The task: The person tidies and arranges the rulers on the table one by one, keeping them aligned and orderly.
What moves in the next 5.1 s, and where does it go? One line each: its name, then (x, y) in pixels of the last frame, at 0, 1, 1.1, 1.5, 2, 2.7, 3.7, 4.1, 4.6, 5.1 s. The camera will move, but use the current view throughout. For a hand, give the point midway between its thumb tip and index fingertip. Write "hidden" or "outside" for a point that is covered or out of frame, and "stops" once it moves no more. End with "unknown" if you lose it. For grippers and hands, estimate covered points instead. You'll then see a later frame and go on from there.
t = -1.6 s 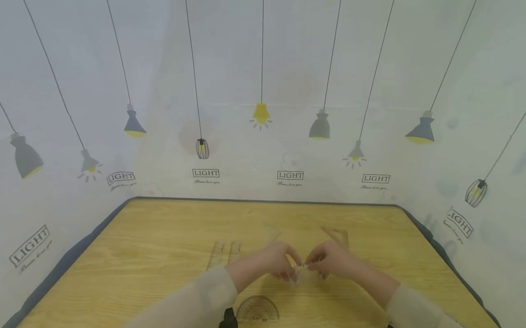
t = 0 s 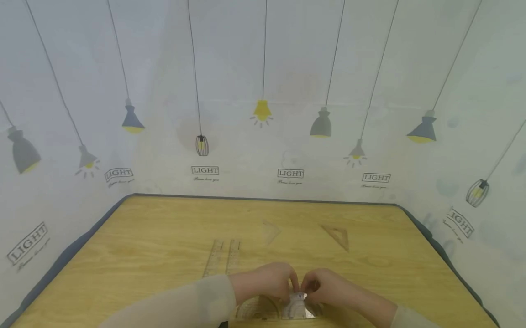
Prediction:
left hand: (288, 290) (280, 269) (279, 266) (270, 247) (262, 227) (260, 213) (267, 221) (267, 224) (261, 226) (255, 226)
right hand: (302, 291) (303, 293) (304, 293) (304, 275) (292, 244) (279, 229) (275, 233) (274, 236) (278, 232) (272, 227)

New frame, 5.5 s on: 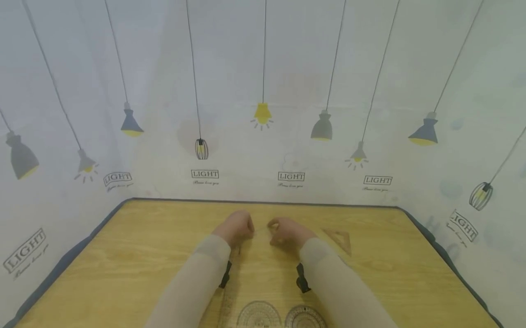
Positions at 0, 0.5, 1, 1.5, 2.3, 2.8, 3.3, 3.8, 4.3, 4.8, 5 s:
clear triangular set square: (264, 235) (264, 235) (263, 236) (265, 236) (264, 235) (276, 237) (290, 246) (304, 256) (323, 271) (342, 288) (347, 295)
left hand: (251, 232) (252, 232) (254, 232) (257, 234) (258, 230) (269, 235) (283, 242) (294, 253) (311, 266) (327, 280) (332, 288)
right hand: (270, 231) (270, 231) (270, 231) (271, 231) (272, 227) (283, 228) (295, 235) (310, 246) (330, 262) (345, 276) (352, 282)

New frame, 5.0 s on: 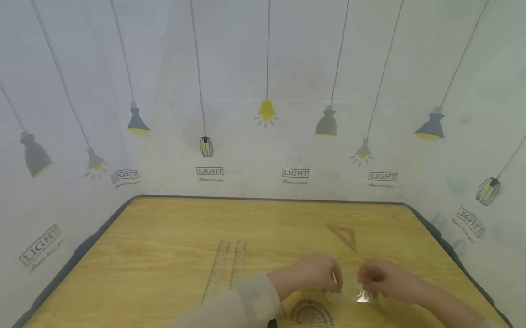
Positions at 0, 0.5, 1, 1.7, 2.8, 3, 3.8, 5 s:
clear triangular set square: (352, 291) (361, 309) stops
left hand: (337, 283) (347, 298) (346, 301) (343, 299) (337, 255) (336, 247) (327, 226) (328, 227)
right hand: (356, 278) (367, 291) (368, 296) (367, 299) (353, 252) (351, 242) (349, 234) (347, 233)

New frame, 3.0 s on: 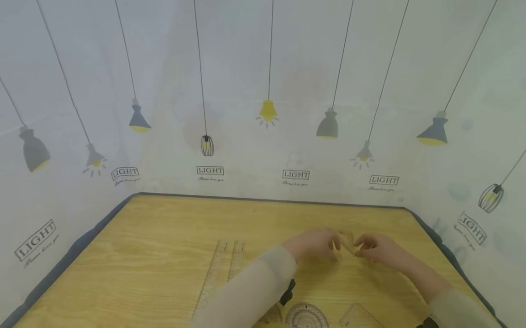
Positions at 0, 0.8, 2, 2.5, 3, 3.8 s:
brown tinted triangular set square: (345, 240) (345, 240) (345, 240) (345, 239) (345, 243) (357, 256)
left hand: (335, 250) (327, 229) (328, 230) (327, 231) (331, 237) (342, 251)

